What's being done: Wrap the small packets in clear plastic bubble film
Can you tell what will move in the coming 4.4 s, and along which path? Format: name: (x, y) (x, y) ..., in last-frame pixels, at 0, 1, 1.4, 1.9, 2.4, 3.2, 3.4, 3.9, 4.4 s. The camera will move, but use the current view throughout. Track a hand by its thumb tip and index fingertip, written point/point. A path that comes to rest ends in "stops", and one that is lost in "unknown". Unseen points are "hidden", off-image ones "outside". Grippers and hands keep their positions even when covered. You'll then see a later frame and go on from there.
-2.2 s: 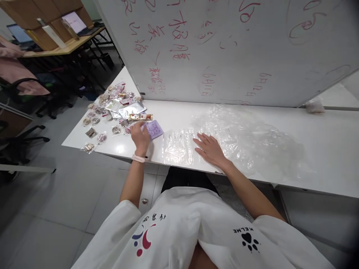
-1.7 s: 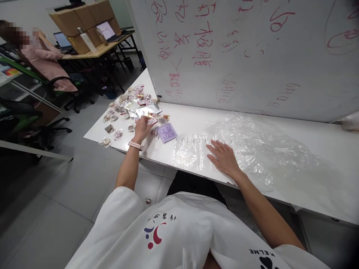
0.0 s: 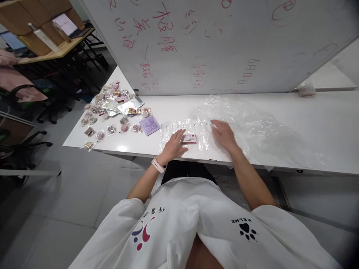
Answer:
small red and white packet: (188, 139) (186, 142) (193, 143) (191, 144) (193, 145) stops
left hand: (186, 149)/(186, 131) (171, 156)/(173, 152) (168, 151)/(171, 151) (175, 149)/(177, 144) (190, 148)/(190, 150) (190, 145)/(188, 147) (189, 144)/(188, 146) (194, 146)/(190, 144) (196, 150)/(192, 146)
right hand: (214, 128)/(210, 122) (190, 148)/(186, 136) (193, 147)/(188, 140) (196, 154)/(188, 141) (198, 150)/(190, 145) (212, 144)/(216, 149) (206, 146)/(204, 146) (198, 148)/(195, 148) (197, 142)/(198, 146)

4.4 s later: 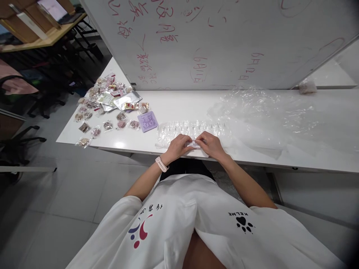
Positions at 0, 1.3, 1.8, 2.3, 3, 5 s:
small red and white packet: (194, 143) (195, 140) (192, 134) (190, 137) hidden hidden
narrow clear bubble film sheet: (194, 135) (194, 135) (192, 132) (187, 135) (191, 137) (184, 139)
left hand: (195, 148)/(191, 143) (193, 138)/(193, 137) (178, 134)/(181, 126) (153, 132)/(152, 132) (200, 151)/(202, 136) unknown
right hand: (197, 140)/(197, 143) (197, 142)/(196, 139) (198, 131)/(196, 131) (195, 133)/(192, 135) (210, 145)/(218, 144) (197, 148)/(191, 139)

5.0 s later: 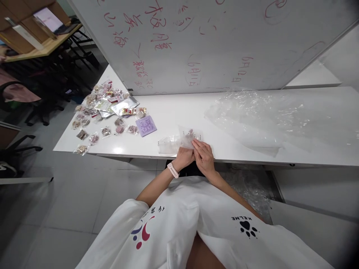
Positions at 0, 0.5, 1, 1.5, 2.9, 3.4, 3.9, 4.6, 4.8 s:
small red and white packet: hidden hidden hidden hidden (213, 149) (340, 76) (300, 86) stops
narrow clear bubble film sheet: (182, 142) (182, 144) (186, 140) (197, 141) (213, 151) (339, 77) (299, 86) stops
large clear bubble film sheet: (257, 116) (257, 116) (257, 116) (257, 116) (257, 116) (257, 116) (257, 116) (290, 75) (227, 118)
right hand: (196, 150)/(190, 141) (187, 156)/(185, 146) (191, 154)/(186, 147) (199, 158)/(192, 157) (220, 147)/(218, 144) outside/(355, 41) (316, 61)/(331, 59) (254, 92)/(247, 75) (193, 154)/(184, 144)

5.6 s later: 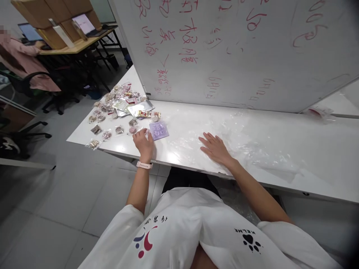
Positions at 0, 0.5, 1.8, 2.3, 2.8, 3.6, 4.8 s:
large clear bubble film sheet: (216, 142) (212, 142) (212, 142) (212, 142) (212, 142) (215, 139) (211, 149)
purple and silver foil pouch: (140, 108) (140, 108) (140, 93) (196, 151) (196, 151) (197, 148) (197, 154)
square purple packet: (159, 130) (170, 128) (145, 111) stops
left hand: (150, 132)/(148, 129) (170, 130)/(159, 116) (137, 95)/(135, 96) (198, 146)/(198, 146) (191, 173)/(191, 162) (186, 143)/(185, 144) (192, 150)/(187, 151)
right hand: (201, 147)/(198, 138) (203, 147)/(200, 138) (203, 147)/(200, 138) (209, 146)/(204, 136) (211, 176)/(208, 166) (201, 157)/(196, 154) (201, 150)/(199, 143)

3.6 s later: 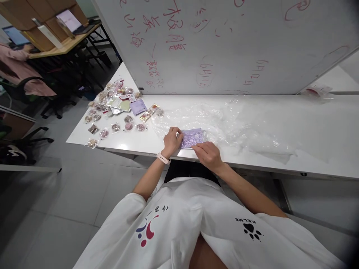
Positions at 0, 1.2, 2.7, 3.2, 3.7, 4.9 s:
large clear bubble film sheet: (210, 129) (207, 139) (212, 136) (223, 138) (229, 139) (215, 134)
left hand: (181, 134)/(181, 135) (187, 141)/(183, 142) (204, 148)/(199, 133) (201, 152)/(202, 139) (199, 151)/(201, 138) (192, 147)/(186, 131)
right hand: (196, 147)/(191, 144) (196, 140)/(195, 134) (196, 152)/(189, 143) unknown

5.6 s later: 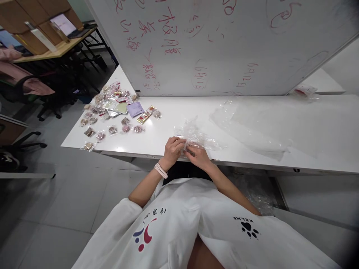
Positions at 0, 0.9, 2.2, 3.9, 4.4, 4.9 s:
large clear bubble film sheet: (194, 140) (190, 140) (183, 133) hidden hidden hidden
purple and silver foil pouch: (186, 147) (189, 146) (183, 133) hidden hidden hidden
flat clear bubble film sheet: (250, 129) (250, 129) (250, 129) (250, 129) (210, 133) (201, 137)
left hand: (180, 144)/(184, 148) (187, 151)/(184, 143) (186, 128)/(184, 128) (190, 144)/(192, 137) (189, 140)/(182, 128) (177, 143)/(171, 133)
right hand: (184, 150)/(184, 155) (197, 149)/(191, 144) (185, 143)/(188, 130) (270, 112)/(272, 106) (199, 151)/(196, 137) (194, 141)/(192, 141)

